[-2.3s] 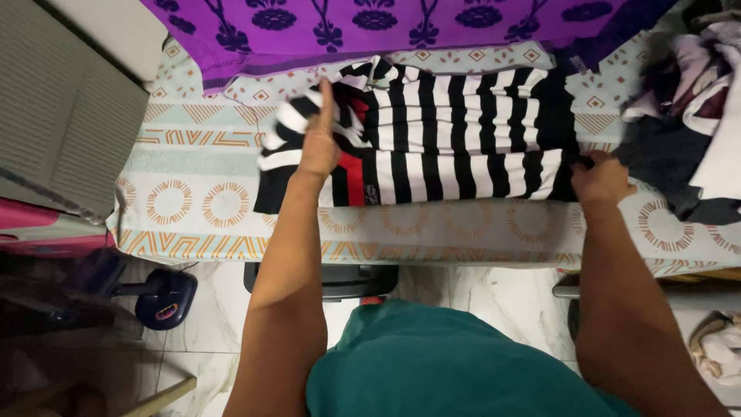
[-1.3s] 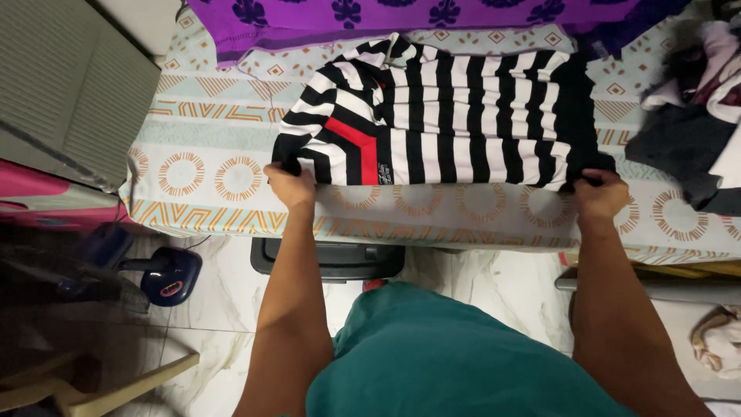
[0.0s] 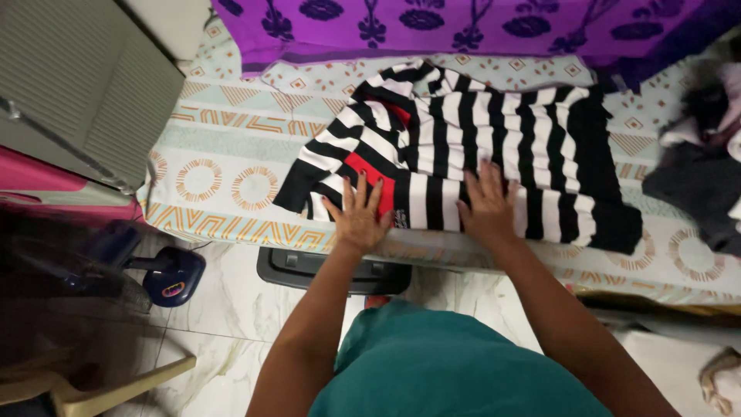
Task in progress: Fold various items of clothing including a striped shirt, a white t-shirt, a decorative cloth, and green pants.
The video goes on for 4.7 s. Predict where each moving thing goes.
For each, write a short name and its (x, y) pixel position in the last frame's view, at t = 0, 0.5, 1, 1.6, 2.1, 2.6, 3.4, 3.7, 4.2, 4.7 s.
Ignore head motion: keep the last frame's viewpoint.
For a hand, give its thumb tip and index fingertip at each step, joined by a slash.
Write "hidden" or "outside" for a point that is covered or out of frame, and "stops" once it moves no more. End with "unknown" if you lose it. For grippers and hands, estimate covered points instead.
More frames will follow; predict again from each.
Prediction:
black-and-white striped shirt: (463, 160) (463, 163) (476, 163) (481, 162) (478, 166) (481, 167) (484, 164) stops
left hand: (390, 214)/(379, 180) (395, 225)/(378, 190) (397, 226)/(383, 188) (388, 214)/(378, 183) (361, 192)/(343, 154) (359, 199)/(363, 189) (438, 174)/(435, 166) (423, 168)/(423, 161) (452, 223)/(465, 207) (453, 238)/(460, 229)
right hand: (458, 203)/(469, 174) (350, 186)/(336, 177) (361, 160)/(343, 146) (527, 190)/(526, 187) (594, 199)/(595, 184) (607, 200)/(614, 194) (611, 199)/(625, 191) (618, 202)/(634, 193) (474, 225)/(481, 191) (481, 195)/(469, 176)

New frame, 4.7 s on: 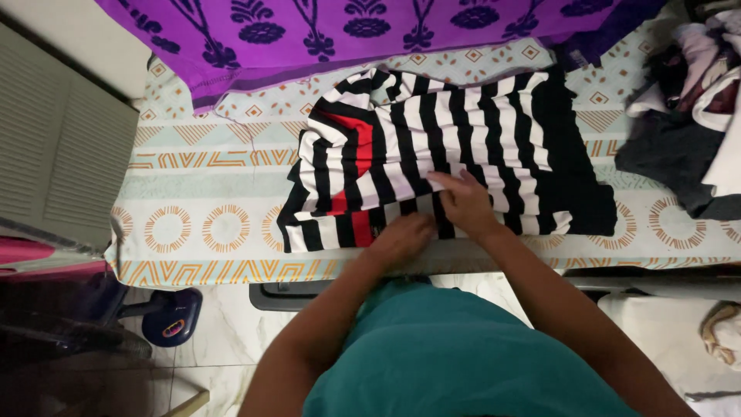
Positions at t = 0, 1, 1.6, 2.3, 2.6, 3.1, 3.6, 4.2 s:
black-and-white striped shirt: (446, 162) (444, 167) (442, 174) (433, 186) (431, 183) (446, 192) (441, 200) (452, 198)
left hand: (423, 239)/(429, 229) (396, 197)/(397, 172) (310, 156)/(279, 144) (284, 149)/(281, 149) (270, 144)/(265, 139) (320, 161)/(316, 154) (294, 182)/(290, 165) (324, 207)/(316, 198)
right hand: (443, 192)/(428, 176) (412, 206)/(412, 176) (488, 151)/(489, 126) (488, 143)/(483, 120) (536, 127)/(539, 119) (531, 166)/(537, 150) (563, 190)/(559, 176) (564, 203)/(560, 197)

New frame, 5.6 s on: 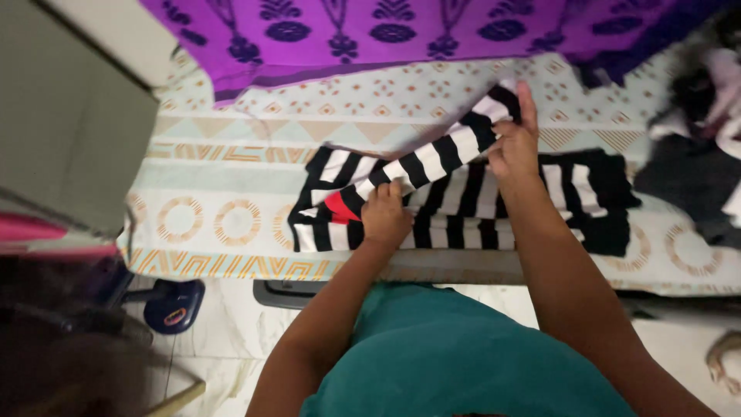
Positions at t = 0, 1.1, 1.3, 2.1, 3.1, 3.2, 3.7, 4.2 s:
black-and-white striped shirt: (457, 199) (475, 201) (466, 199) (453, 210) (443, 197) (443, 197) (459, 198) (447, 200)
left hand: (407, 212)/(397, 187) (381, 170)/(376, 159) (340, 151)/(317, 147) (304, 149)/(303, 158) (363, 209)/(355, 180) (377, 233)/(365, 193) (331, 230)/(349, 212) (362, 210)/(368, 183)
right hand: (496, 128)/(518, 88) (600, 201)/(646, 178) (583, 167)/(579, 151) (566, 174)/(569, 166) (422, 213)/(416, 182) (411, 225)/(403, 188) (411, 191)/(400, 165) (450, 219)/(444, 183)

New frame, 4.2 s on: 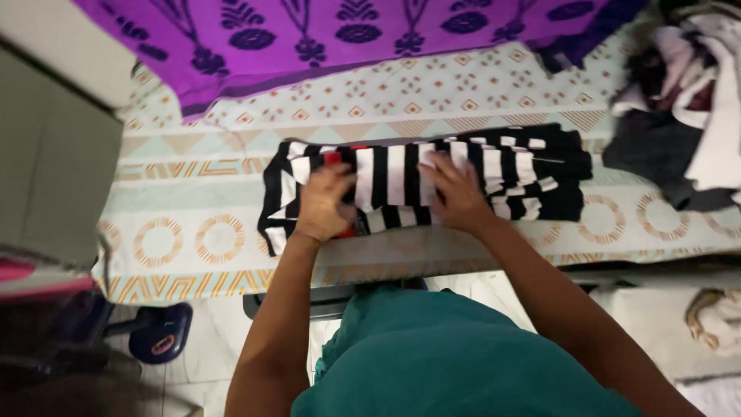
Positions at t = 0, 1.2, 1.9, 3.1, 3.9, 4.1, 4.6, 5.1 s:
black-and-white striped shirt: (423, 185) (423, 185) (422, 187) (357, 198) (357, 197) (358, 197) (364, 196) (365, 188)
left hand: (343, 201)/(346, 174) (447, 198)/(450, 164) (485, 214)/(487, 176) (378, 195)/(355, 166) (438, 232)/(455, 208) (437, 249)/(458, 226) (416, 198)/(398, 164) (312, 167)/(351, 162)
right hand: (429, 203)/(419, 169) (475, 184)/(478, 155) (556, 184)/(595, 180) (438, 188)/(454, 170) (443, 150)/(445, 137) (447, 138)/(450, 131) (442, 191)/(446, 180) (348, 192)/(356, 153)

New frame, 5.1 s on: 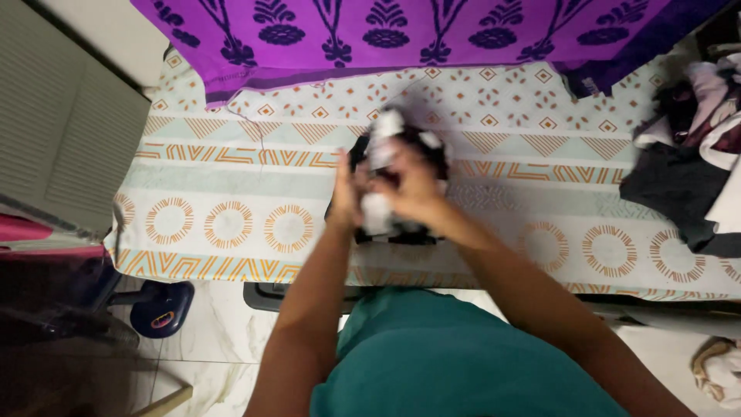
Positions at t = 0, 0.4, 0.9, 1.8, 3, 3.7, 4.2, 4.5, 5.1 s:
black-and-white striped shirt: (391, 180) (380, 189) (378, 192) (378, 202) (435, 192) (662, 273) outside outside outside
left hand: (341, 153)/(380, 152) (347, 176)/(345, 163) (419, 221)/(421, 186) (385, 190)/(371, 156) (414, 174)/(401, 161) (617, 225)/(609, 210) outside outside outside
right hand: (375, 181)/(387, 142) (423, 178)/(414, 162) (423, 144)/(422, 143) (397, 182)/(401, 159) (472, 195)/(469, 176) (681, 305)/(690, 280) outside outside outside

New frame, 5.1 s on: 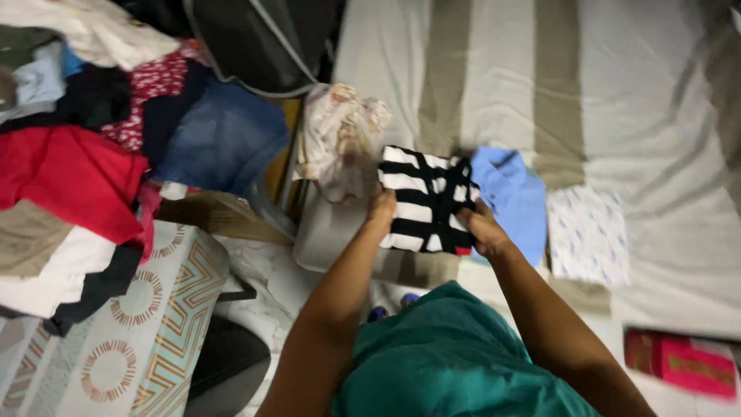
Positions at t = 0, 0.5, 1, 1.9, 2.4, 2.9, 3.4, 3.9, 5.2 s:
black-and-white striped shirt: (426, 200) (421, 223) (485, 252) (485, 252) hidden hidden hidden hidden hidden
white garment with yellow flowers: (87, 29) (87, 29) (87, 29) (87, 29) outside outside outside outside outside
left hand: (391, 188)/(385, 179) (388, 183)/(362, 179) (331, 171)/(298, 170) (188, 153)/(142, 147) (153, 98)/(138, 84) (107, 142)/(84, 128) outside outside outside
right hand: (458, 211)/(459, 197) (435, 212)/(437, 208) (381, 175)/(370, 156) (226, 104)/(207, 80) (189, 55)/(168, 35) (79, 170)/(23, 190) (22, 265)/outside (1, 372)/outside outside/(70, 393)

